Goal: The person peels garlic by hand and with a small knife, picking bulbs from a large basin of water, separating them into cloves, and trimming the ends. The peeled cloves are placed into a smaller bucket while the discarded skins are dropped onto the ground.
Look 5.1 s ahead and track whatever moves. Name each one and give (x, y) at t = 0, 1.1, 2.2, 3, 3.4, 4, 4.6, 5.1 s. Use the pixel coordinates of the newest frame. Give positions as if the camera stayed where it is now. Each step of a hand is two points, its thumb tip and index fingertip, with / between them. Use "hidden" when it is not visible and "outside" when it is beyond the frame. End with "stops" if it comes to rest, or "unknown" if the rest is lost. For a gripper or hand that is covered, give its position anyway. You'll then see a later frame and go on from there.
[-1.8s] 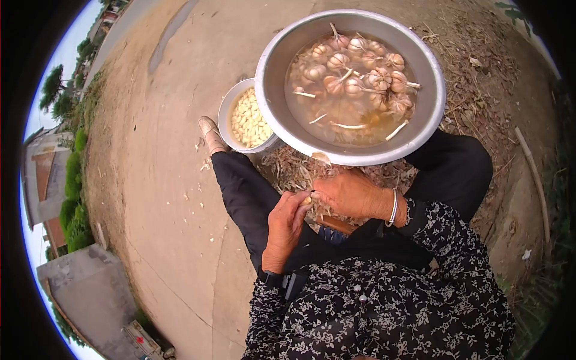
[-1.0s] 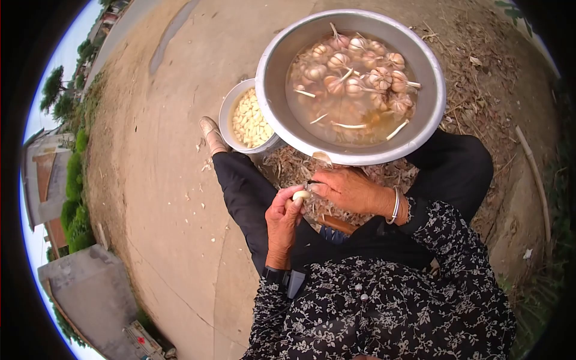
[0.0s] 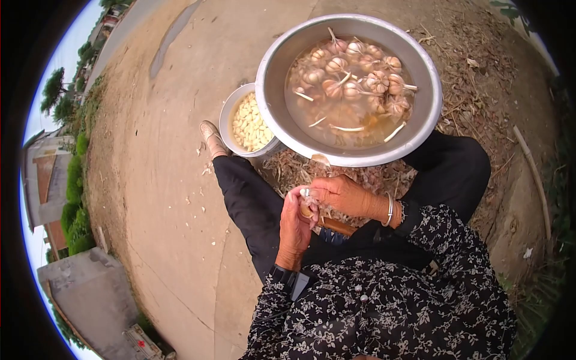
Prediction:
small metal peeling knife: (307, 192) (313, 186) (313, 193) (306, 200) (311, 211) (310, 191) (319, 183) (313, 191)
garlic clove: (301, 193) (234, 136) hidden hidden hidden hidden hidden hidden
left hand: (297, 194)/(307, 188) (222, 138)/(238, 134) (299, 195)/(296, 184) (300, 197)/(304, 192) (288, 193)/(290, 185) (295, 192)/(294, 188) (300, 196)/(294, 188) (297, 193)/(301, 188)
right hand: (314, 194)/(314, 197) (322, 190)/(327, 190) (315, 200)/(322, 192) (317, 203)/(323, 200) (319, 212)/(324, 206) (312, 197)/(321, 197) (322, 191)/(330, 187) (316, 196)/(321, 199)

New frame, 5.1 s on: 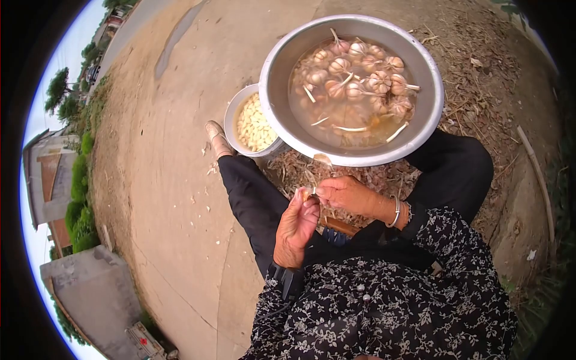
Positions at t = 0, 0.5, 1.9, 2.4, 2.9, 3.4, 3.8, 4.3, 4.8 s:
small metal peeling knife: (315, 191) hidden hidden (360, 172) (329, 212) (353, 128) (311, 124) (325, 87) (316, 121)
garlic clove: (307, 193) (282, 178) hidden hidden hidden hidden hidden hidden hidden
garlic bulb with stem: (335, 89) (335, 89) (338, 87) (319, 91) (283, 165) (303, 182) (297, 174) (297, 171) (283, 189)
long curved garlic stem: (350, 129) (350, 129) (350, 129) (350, 129) (350, 129) hidden hidden hidden (321, 154)
left hand: (299, 193)/(304, 187) (278, 186)/(280, 170) (331, 84)/(331, 77) (325, 90)/(310, 83) (275, 174)/(269, 160) (293, 186)/(291, 173) (287, 174)/(285, 166) (286, 172)/(286, 165) (278, 165)/(282, 160)
right hand: (318, 195)/(323, 199) (325, 198)/(333, 198) (361, 199)/(361, 196) (358, 188)/(364, 178) (338, 218)/(336, 204) (362, 140)/(360, 131) (307, 138)/(316, 137) (324, 94)/(332, 95) (311, 140)/(314, 142)

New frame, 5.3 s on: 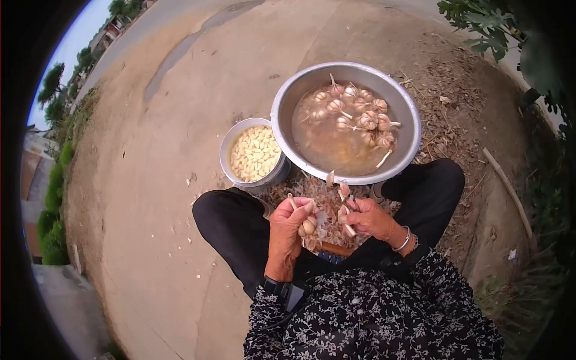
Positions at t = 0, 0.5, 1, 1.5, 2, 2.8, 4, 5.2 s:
small metal peeling knife: (350, 202) (381, 171) (357, 135) (305, 115) (342, 200) (321, 196) (362, 125) (367, 119)
garlic bulb with stem: (307, 225) (326, 208) (304, 216) (302, 201) (327, 212) (303, 207) (344, 132) (353, 132)
straight white garlic stem: (383, 159) (383, 159) (352, 142) (298, 123) (333, 195) hidden hidden hidden
left hand: (309, 205)/(310, 203) (337, 198)/(336, 187) (312, 212)/(314, 207) (309, 195)/(310, 190) (336, 211)/(333, 204) (310, 208)/(299, 196) (333, 121)/(342, 133) (356, 131)/(346, 131)
right hand: (343, 217)/(343, 220) (385, 177)/(385, 168) (366, 145)/(366, 141) (307, 123)/(310, 122) (346, 209)/(345, 193) (312, 204)/(312, 200) (353, 131)/(349, 129) (359, 122)/(358, 126)

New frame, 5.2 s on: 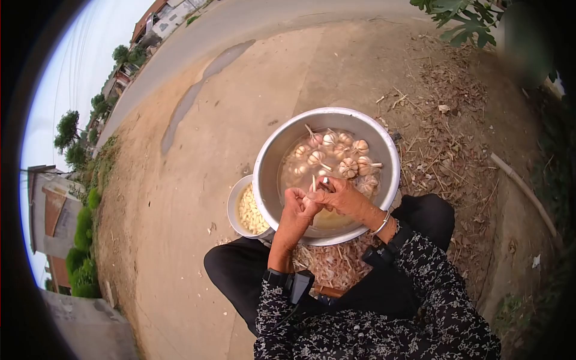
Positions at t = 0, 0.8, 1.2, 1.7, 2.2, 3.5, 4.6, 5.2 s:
small metal peeling knife: (326, 182) (336, 176) (338, 173) (337, 181) (346, 168) (356, 180) (310, 244) (312, 258)
garlic bulb with stem: (314, 198) (320, 194) (322, 186) (323, 189) (328, 187) hidden hidden hidden
left hand: (316, 197)/(310, 196) (312, 195)/(310, 189) (326, 192)/(315, 184) (328, 192)/(320, 182) (321, 186)/(318, 184) (308, 201)/(314, 192) (303, 265)/(294, 254) (278, 269)/(287, 264)
right hand: (315, 189)/(319, 190) (330, 183)/(337, 183) (332, 179)/(340, 181) (332, 185)/(342, 180) (338, 176)/(345, 177) (344, 172)/(338, 173) (297, 250)/(299, 249) (296, 264)/(296, 260)

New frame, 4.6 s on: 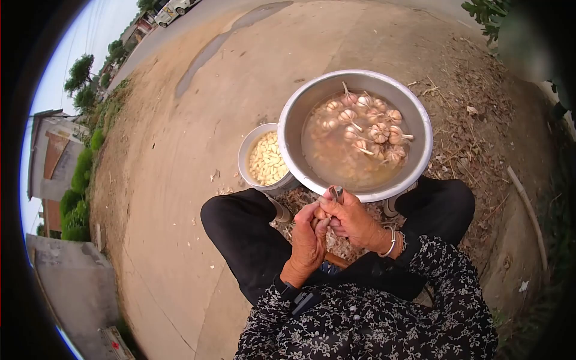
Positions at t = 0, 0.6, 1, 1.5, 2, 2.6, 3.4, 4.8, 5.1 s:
small metal peeling knife: (337, 195) (336, 212) (328, 220) (321, 216) (316, 222) (317, 238) (325, 226) stops
garlic clove: hidden (304, 226) (313, 233) (301, 223) (309, 224) (309, 239) (300, 220) (309, 225) (312, 228)
left hand: (325, 218)/(317, 204) (292, 220)/(303, 216) (308, 230)/(317, 223) (299, 222)/(299, 219) (305, 223)/(304, 221) (304, 234)/(306, 233) (292, 216)/(304, 216) (304, 230)/(308, 221) (313, 235)/(313, 221)
right hand: (323, 199)/(324, 200) (318, 215)/(317, 212) (312, 223)/(314, 218) (320, 228)/(329, 215) (319, 230)/(328, 220) (326, 241)/(332, 234) (326, 231)/(336, 230) (321, 230)/(331, 227) (323, 230)/(331, 227)

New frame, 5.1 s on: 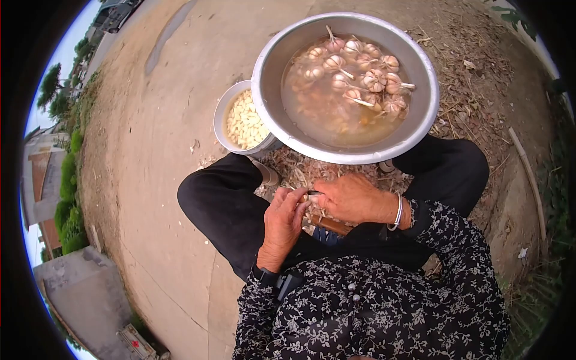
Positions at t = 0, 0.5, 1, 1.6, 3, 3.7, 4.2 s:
garlic clove: (303, 197) (302, 198) (293, 196) (293, 198) (287, 196) (294, 195) (235, 140)
garlic clove: hidden hidden hidden hidden hidden (295, 206) (241, 147)
left hand: (305, 206)/(304, 190) (301, 198)/(307, 191) (292, 198)/(294, 189) (293, 202)/(294, 192) (276, 196)/(283, 187) (285, 190)/(304, 187) (224, 135)/(238, 135)
right hand: (318, 200)/(327, 194) (321, 198)/(331, 199) (319, 195)/(329, 194) (324, 193)/(331, 191) (314, 197)/(319, 191) (317, 195)/(320, 197) (320, 187)/(322, 192)

